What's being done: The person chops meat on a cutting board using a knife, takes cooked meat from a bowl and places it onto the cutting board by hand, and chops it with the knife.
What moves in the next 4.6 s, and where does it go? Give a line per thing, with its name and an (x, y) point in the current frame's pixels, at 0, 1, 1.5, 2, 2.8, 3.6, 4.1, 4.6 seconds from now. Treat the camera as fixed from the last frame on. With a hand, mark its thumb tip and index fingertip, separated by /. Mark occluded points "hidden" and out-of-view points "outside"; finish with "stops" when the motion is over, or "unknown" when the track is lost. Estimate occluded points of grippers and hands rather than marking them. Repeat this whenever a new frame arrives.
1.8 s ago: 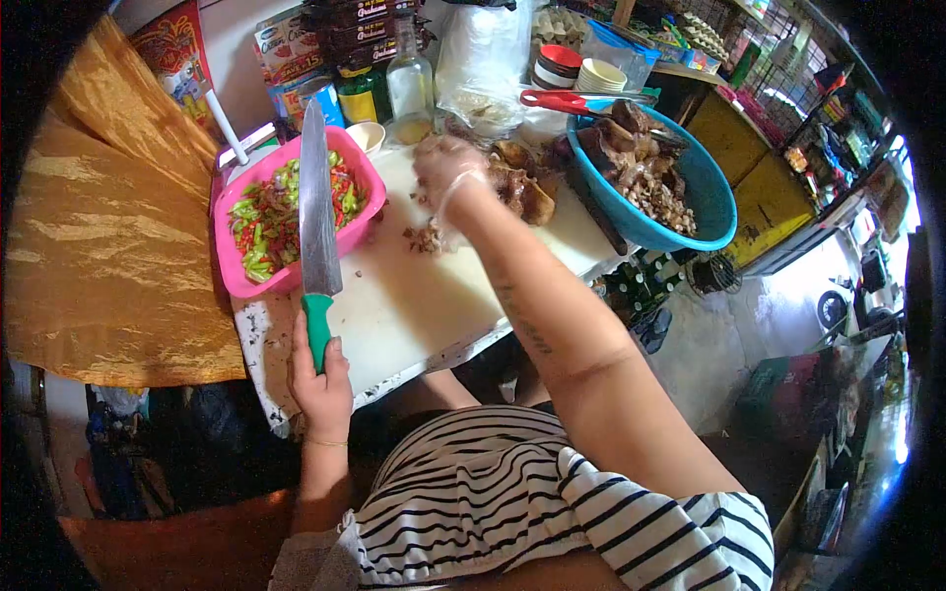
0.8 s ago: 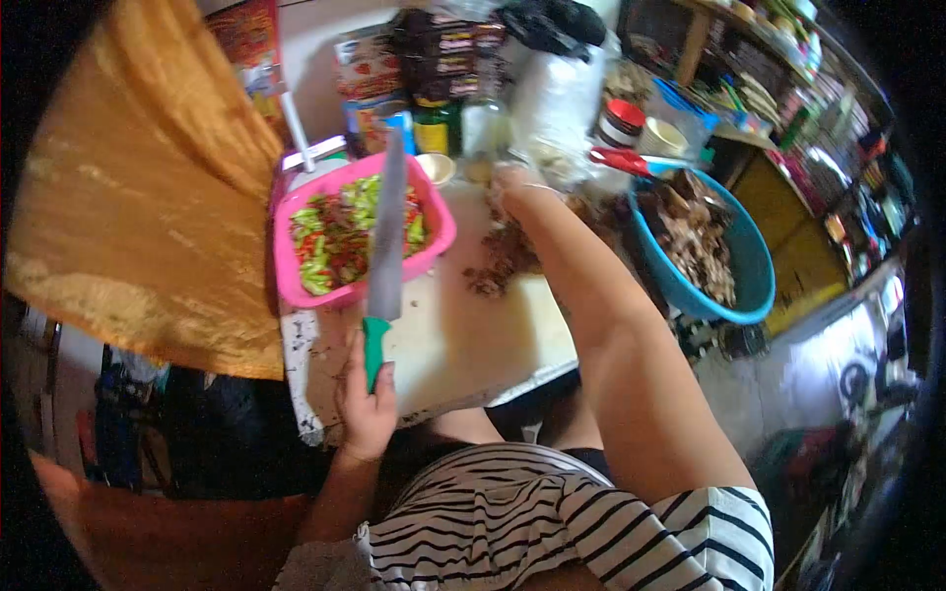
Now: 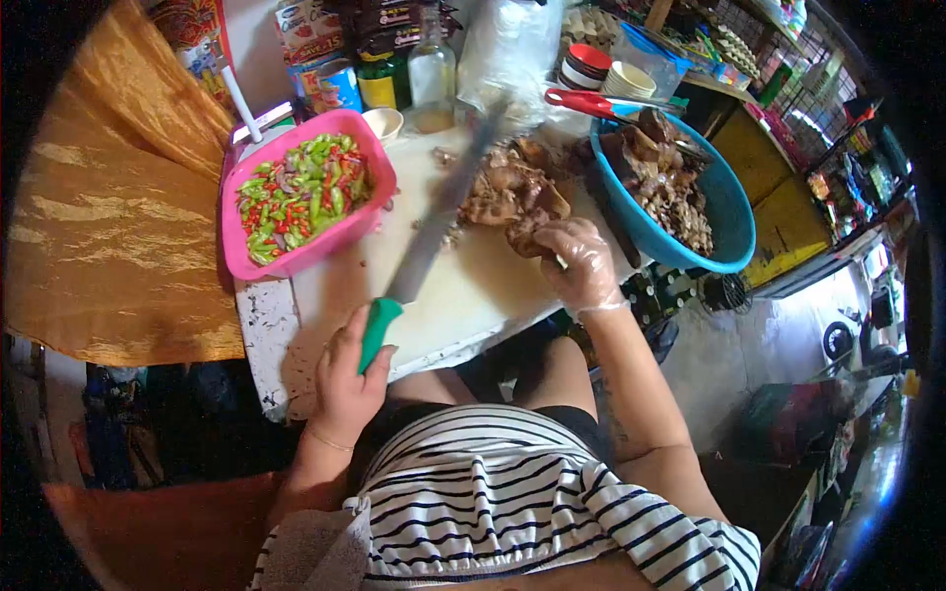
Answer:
large knife with green handle: (426, 244) (521, 262) (511, 264) (488, 296) (477, 293) (505, 269) (490, 294) (504, 243)
small chunk of cooked brown meat: (531, 236) (536, 267) (531, 270) (513, 270) (499, 265) (500, 259) (498, 258) (493, 253)
left hand: (385, 346)/(365, 301) (445, 333)/(469, 279) (441, 333)/(460, 282) (412, 371)/(436, 316) (409, 366)/(432, 310) (436, 342)/(457, 292) (425, 360)/(450, 306) (439, 327)/(449, 271)
right hand: (551, 259)/(541, 238) (534, 293)/(536, 277) (533, 294)/(533, 281) (517, 297)/(514, 280) (509, 297)/(508, 282) (526, 299)/(513, 285) (531, 300)/(514, 286) (520, 292)/(503, 270)

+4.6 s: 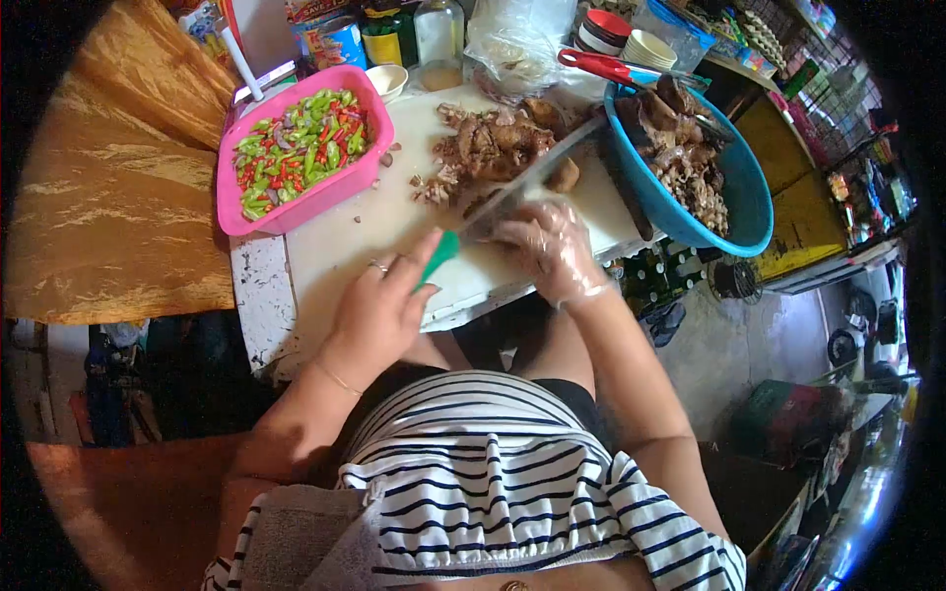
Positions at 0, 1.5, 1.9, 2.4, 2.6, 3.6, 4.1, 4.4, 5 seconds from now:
large knife with green handle: (503, 199) (402, 201) (380, 250) (399, 210) (404, 226) (408, 221) (395, 234) (401, 217) (406, 221)
small chunk of cooked brown meat: (492, 211) (416, 219) (420, 216) (426, 214) (427, 224) (427, 236) stops
left hand: (429, 287)/(440, 227) (378, 280)/(374, 222) (354, 336)/(349, 272) (370, 299)/(360, 232) (379, 318)/(370, 251) (392, 298)/(384, 238) (366, 321)/(355, 250) (385, 290)/(375, 229) (386, 308)/(376, 247)
right hand: (520, 256)/(503, 230) (417, 232)/(423, 213) (420, 221)/(428, 198) (420, 233)/(423, 201) (423, 234)/(422, 212) (433, 249)/(422, 229) (432, 250)/(431, 220) (422, 249)/(424, 224) (423, 249)/(426, 226)

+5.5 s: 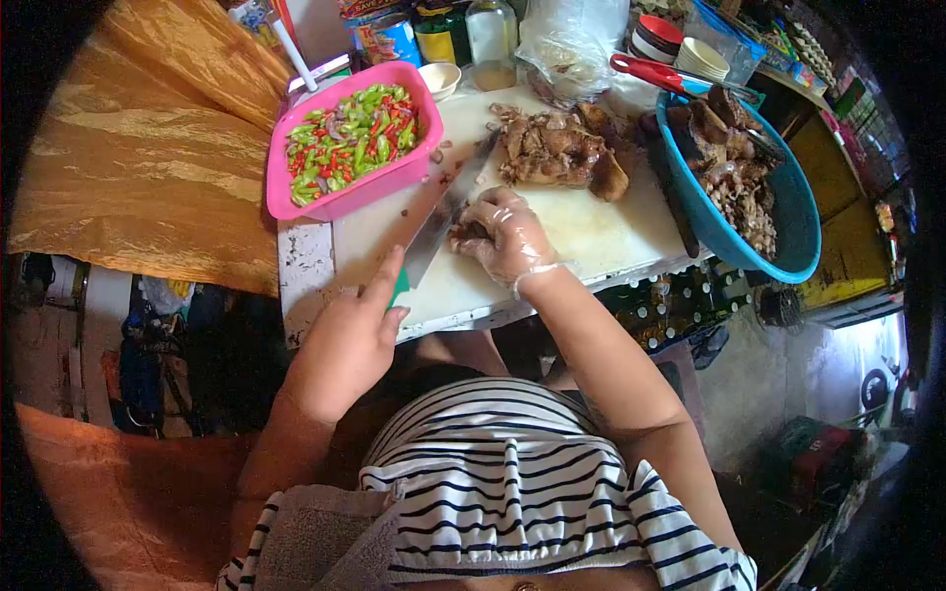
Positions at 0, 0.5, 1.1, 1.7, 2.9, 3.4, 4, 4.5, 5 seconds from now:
large knife with green handle: (438, 226) (448, 209) (457, 203) (434, 200) (449, 195) (434, 235) (434, 225) (441, 221) (465, 184)
left hand: (398, 317)/(396, 249) (420, 287)/(415, 223) (431, 263)/(427, 208) (399, 285)/(391, 218) (424, 255)/(420, 204) (395, 323)/(394, 260) (396, 311)/(396, 245) (398, 314)/(398, 247) (435, 251)/(430, 197)
right hand: (466, 245)/(466, 219) (468, 248)/(476, 214) (475, 249)/(477, 216) (461, 248)/(460, 231) (468, 250)/(460, 240) (469, 240)/(462, 235) (475, 240)/(463, 235) (473, 240)/(459, 233) (473, 244)/(465, 242)

